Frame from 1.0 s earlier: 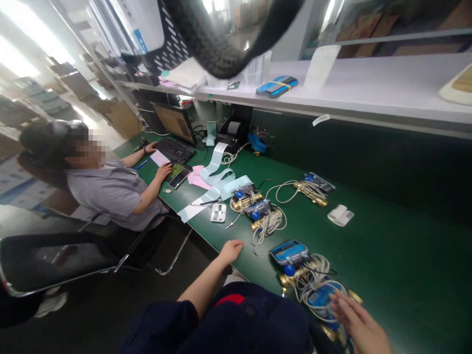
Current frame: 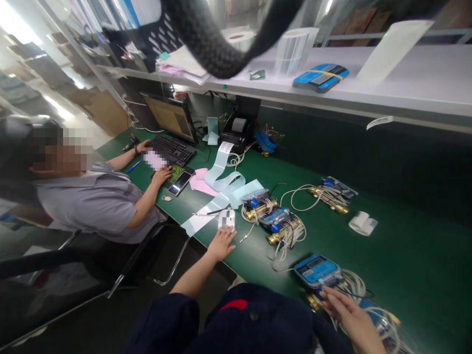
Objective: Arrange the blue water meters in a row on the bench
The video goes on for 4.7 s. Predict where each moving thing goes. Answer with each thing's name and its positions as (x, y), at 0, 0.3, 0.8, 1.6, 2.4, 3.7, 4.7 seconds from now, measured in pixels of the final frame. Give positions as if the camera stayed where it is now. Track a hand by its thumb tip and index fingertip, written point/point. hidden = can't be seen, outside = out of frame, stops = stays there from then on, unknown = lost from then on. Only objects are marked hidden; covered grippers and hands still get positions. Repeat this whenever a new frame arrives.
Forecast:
blue water meter with brass fitting and cable: (258, 203) (258, 203) (261, 201) (264, 220) (270, 214) (260, 215) (260, 215)
blue water meter with brass fitting and cable: (280, 223) (280, 223) (281, 223) (293, 232) (305, 229) (290, 228) (290, 228)
blue water meter with brass fitting and cable: (319, 276) (319, 276) (319, 276) (319, 276) (319, 276) (347, 289) (336, 288)
small white label sheet: (227, 219) (219, 199) (216, 204) stops
left hand: (234, 245)/(236, 231) (226, 215)/(230, 211) (252, 210)/(252, 198) (255, 235)/(249, 222) (258, 209)/(265, 215) (320, 275)/(328, 283) (308, 273)/(314, 281)
right hand: (327, 294)/(322, 289) (310, 276)/(306, 274) (273, 218)/(293, 219) (289, 230)/(297, 227) (309, 217)/(310, 221) (365, 322)/(380, 309) (374, 310)/(381, 314)

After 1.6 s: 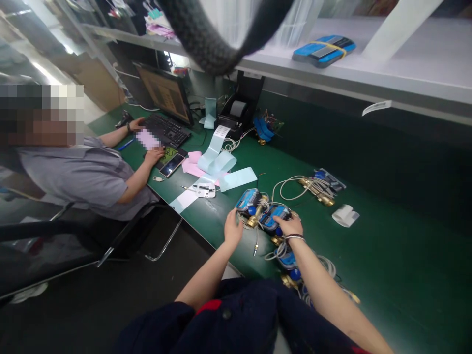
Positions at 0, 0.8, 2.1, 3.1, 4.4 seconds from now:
blue water meter with brass fitting and cable: (277, 219) (288, 216) (274, 215) stops
blue water meter with brass fitting and cable: (289, 264) (289, 264) (317, 271) (307, 270) (224, 272)
blue water meter with brass fitting and cable: (330, 302) (330, 302) (339, 307) (344, 300) (288, 303)
left hand: (240, 220)/(236, 207) (246, 195)/(252, 201) (295, 258)/(301, 265) (284, 256)/(289, 263) (208, 261)/(217, 263)
right hand: (273, 216)/(282, 215) (293, 206)/(293, 209) (328, 299)/(344, 290) (338, 290)/(344, 293) (300, 299)/(298, 276)

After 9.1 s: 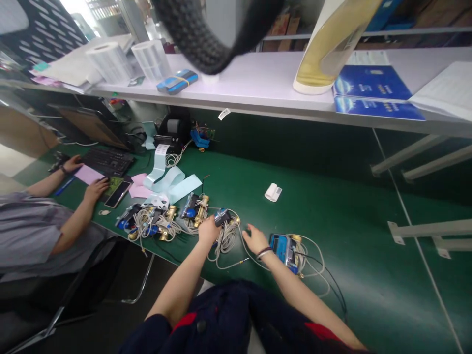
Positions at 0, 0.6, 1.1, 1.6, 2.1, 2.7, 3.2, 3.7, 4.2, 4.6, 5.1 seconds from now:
blue water meter with brass fitting and cable: (224, 221) (221, 233) (218, 243) (222, 222) stops
blue water meter with brass fitting and cable: (286, 251) (286, 251) (286, 251) (278, 245) (268, 236) (262, 241) (264, 243) (264, 243) (264, 243) (261, 237) (261, 250)
left hand: (220, 226)/(214, 220) (213, 241)/(208, 228) (209, 247)/(203, 238) (221, 225)/(213, 220) (221, 246)/(219, 233) (260, 256)/(261, 259) (260, 255)/(260, 258) (263, 277)/(258, 282) (254, 290)/(240, 280) (205, 299)/(201, 293) (192, 305)/(190, 299)
right hand: (244, 233)/(243, 230) (240, 215)/(243, 222) (283, 209)/(282, 212) (279, 240)/(294, 233) (268, 226)/(273, 220) (277, 235)/(279, 229) (285, 242)/(285, 233) (254, 269)/(246, 261) (236, 280)/(228, 269) (256, 227)/(268, 221) (260, 255)/(269, 242)

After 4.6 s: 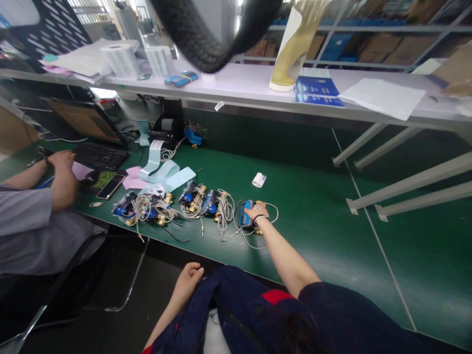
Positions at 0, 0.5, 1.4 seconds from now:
left hand: (204, 268)/(198, 267) (192, 274)/(188, 274) (200, 263)/(198, 263)
right hand: (246, 208)/(255, 204) (250, 228)/(257, 217) (261, 230)/(265, 228)

